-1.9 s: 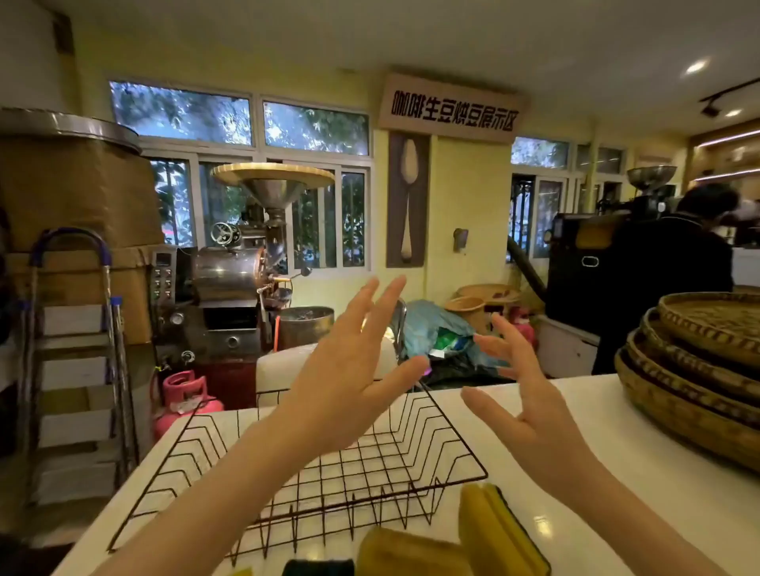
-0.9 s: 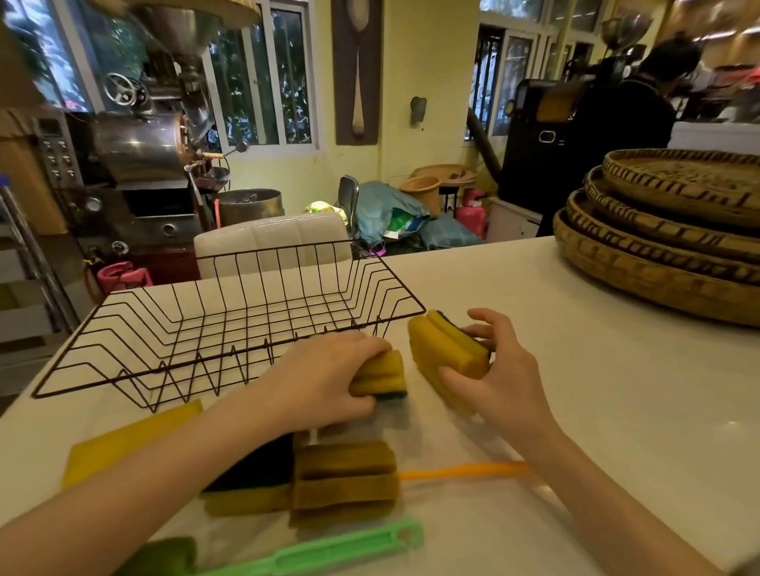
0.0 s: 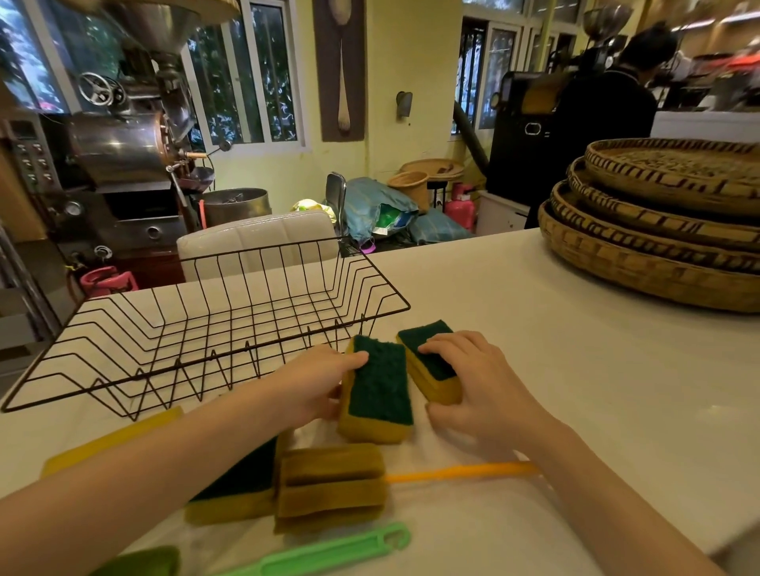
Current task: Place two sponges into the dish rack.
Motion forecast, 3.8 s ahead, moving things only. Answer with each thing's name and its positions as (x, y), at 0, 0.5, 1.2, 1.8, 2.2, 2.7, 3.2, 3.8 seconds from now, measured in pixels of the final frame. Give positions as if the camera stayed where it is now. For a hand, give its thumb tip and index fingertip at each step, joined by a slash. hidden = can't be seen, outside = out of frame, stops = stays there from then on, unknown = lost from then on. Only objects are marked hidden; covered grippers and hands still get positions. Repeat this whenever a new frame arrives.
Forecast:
yellow sponge with green scouring pad: (376, 390) (379, 402) (386, 401) (323, 264) (277, 280) (272, 298) stops
yellow sponge with green scouring pad: (431, 360) (438, 363) (458, 379) (391, 249) (313, 240) (313, 282) (318, 291) (313, 291)
left hand: (372, 356)/(370, 363) (403, 365)/(395, 337) (397, 434)/(409, 374) (339, 285)/(338, 241) (286, 295)/(284, 263) (284, 312)/(284, 283) (291, 310)/(293, 282) (273, 285)/(273, 237)
right hand: (421, 404)/(413, 344) (424, 382)/(414, 325) (455, 400)/(431, 360) (388, 275)/(374, 231) (316, 265)/(306, 221) (316, 305)/(300, 270) (319, 308)/(299, 279) (264, 286)/(259, 223)

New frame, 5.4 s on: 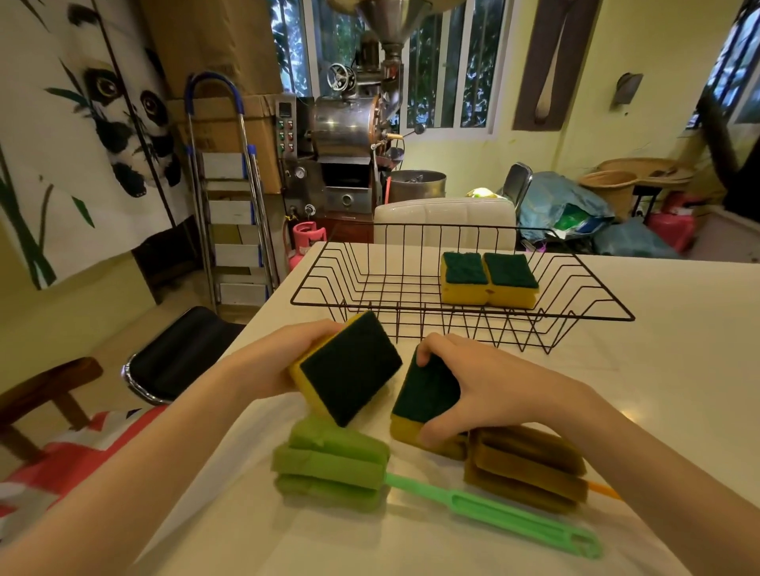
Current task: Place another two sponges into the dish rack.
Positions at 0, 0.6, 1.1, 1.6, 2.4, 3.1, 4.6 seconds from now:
yellow sponge with green scouring pad: (430, 401) (427, 402) (426, 403) (459, 336) (430, 238) (420, 280) (419, 269)
yellow sponge with dark green scouring pad: (346, 368) (353, 385) (358, 388) (368, 337) (380, 263) (374, 274) (377, 262)
left hand: (349, 345)/(351, 343) (356, 336)/(361, 334) (337, 407)/(375, 382) (349, 375)/(387, 304) (382, 280)/(392, 243) (376, 289)/(391, 257) (557, 449)/(564, 329)
right hand: (415, 435)/(411, 365) (413, 433)/(409, 365) (411, 435)/(409, 365) (450, 361)/(432, 293) (423, 245)/(420, 206) (407, 289)/(398, 255) (565, 419)/(544, 369)

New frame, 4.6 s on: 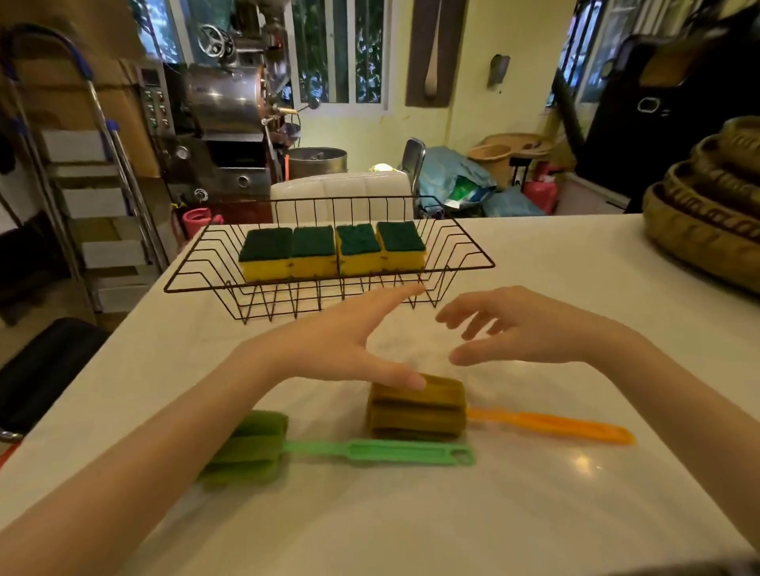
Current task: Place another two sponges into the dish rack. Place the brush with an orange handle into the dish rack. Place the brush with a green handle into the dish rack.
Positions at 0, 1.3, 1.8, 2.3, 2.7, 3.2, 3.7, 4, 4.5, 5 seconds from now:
sponge brush with orange handle: (469, 414) (396, 293) (322, 225) (313, 263) (308, 275) (307, 274) (314, 277) stops
sponge brush with green handle: (302, 448) (302, 448) (302, 448) (302, 448) (302, 448) (302, 448) (302, 448) (302, 448) (305, 441) (321, 382)
left hand: (432, 382)/(436, 279) (344, 312)/(375, 249) (280, 243)/(293, 197) (278, 278)/(291, 249) (274, 291)/(286, 261) (277, 287)/(287, 255) (278, 243)/(288, 215) (267, 281)/(274, 227) (264, 485)/(295, 383) (279, 403)/(297, 334)
right hand: (443, 357)/(426, 319) (446, 323)/(435, 301) (379, 237)/(374, 232) (361, 269)/(354, 270) (353, 278)/(341, 278) (348, 274)/(341, 274) (328, 227)/(309, 191) (321, 331)/(294, 289) (350, 479)/(320, 426) (374, 407)/(349, 385)

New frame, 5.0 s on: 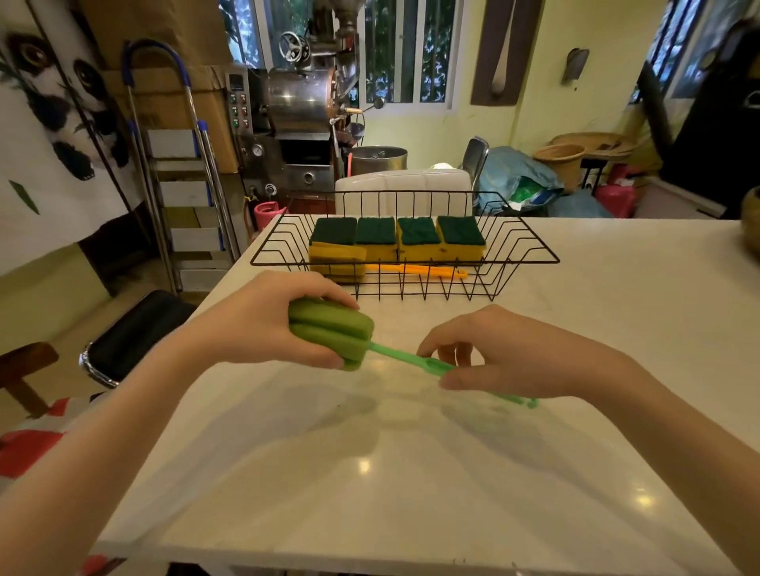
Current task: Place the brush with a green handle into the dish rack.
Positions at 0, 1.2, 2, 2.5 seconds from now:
sponge brush with green handle: (382, 349) (436, 187) (430, 274) (430, 277)
left hand: (346, 361)/(364, 303) (378, 223)/(388, 223) (393, 260)/(397, 276) (402, 249)/(401, 271)
right hand: (428, 378)/(406, 357) (430, 205)/(418, 200) (457, 266)/(452, 254) (459, 248)/(451, 248)

